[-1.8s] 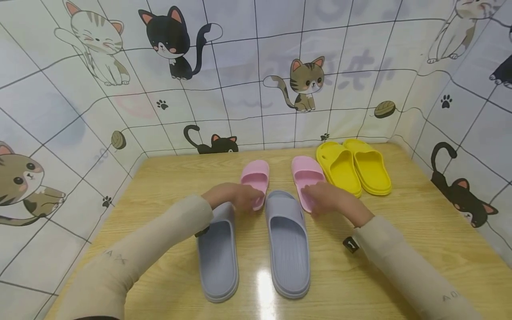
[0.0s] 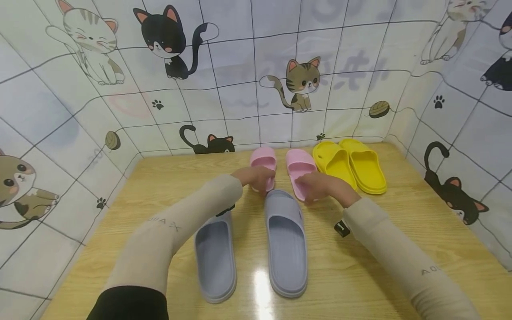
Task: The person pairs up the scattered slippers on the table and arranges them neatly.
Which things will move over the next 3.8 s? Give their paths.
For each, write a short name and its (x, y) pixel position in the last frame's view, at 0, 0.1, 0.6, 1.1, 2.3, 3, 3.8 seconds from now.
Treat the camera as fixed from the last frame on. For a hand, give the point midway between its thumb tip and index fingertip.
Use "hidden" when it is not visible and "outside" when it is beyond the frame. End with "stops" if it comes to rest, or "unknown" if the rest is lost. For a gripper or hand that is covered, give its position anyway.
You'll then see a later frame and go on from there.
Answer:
pink slipper: (263, 168) (263, 168) (265, 168) (269, 169) stops
left hand: (271, 188) (272, 188) (274, 190) (276, 192) (287, 185) (262, 182) (226, 213)
right hand: (304, 191) (304, 191) (304, 190) (303, 189) (301, 188) (297, 199) (292, 218)

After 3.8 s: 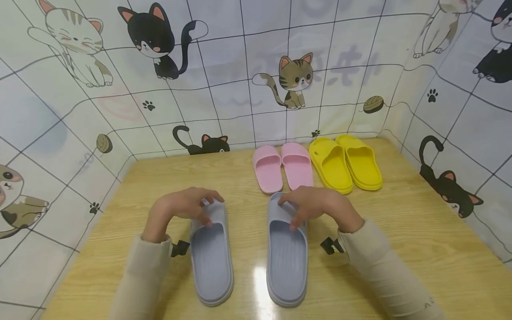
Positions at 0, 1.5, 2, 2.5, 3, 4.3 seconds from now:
gray slipper: (211, 251) (211, 241) (213, 227) (212, 218) (212, 212) (211, 209)
gray slipper: (287, 249) (261, 238) (252, 227) (244, 214) (244, 207) (243, 205)
left hand: (220, 214) (219, 209) (217, 198) (215, 192) (212, 189) (226, 235)
right hand: (288, 217) (254, 212) (248, 204) (246, 193) (248, 188) (247, 235)

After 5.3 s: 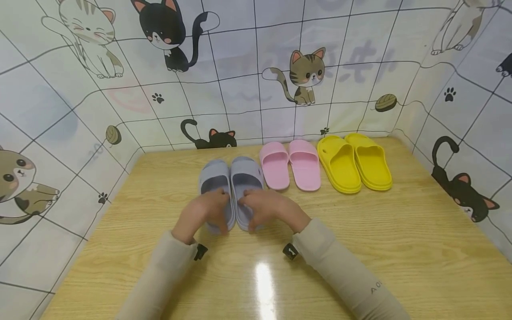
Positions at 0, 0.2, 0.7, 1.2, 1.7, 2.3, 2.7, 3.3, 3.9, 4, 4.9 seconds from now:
gray slipper: (217, 196) (217, 194) (217, 189) (217, 185) (216, 182) (217, 179) (217, 176) (218, 174) stops
gray slipper: (248, 193) (247, 190) (247, 186) (246, 184) (246, 181) (246, 178) (246, 175) stops
left hand: (231, 217) (231, 215) (229, 211) (229, 208) (229, 205) (228, 200) (229, 196) stops
right hand: (247, 218) (246, 217) (244, 213) (243, 210) (243, 207) (245, 204) (245, 201) (246, 198) (250, 196) (250, 199) (248, 203)

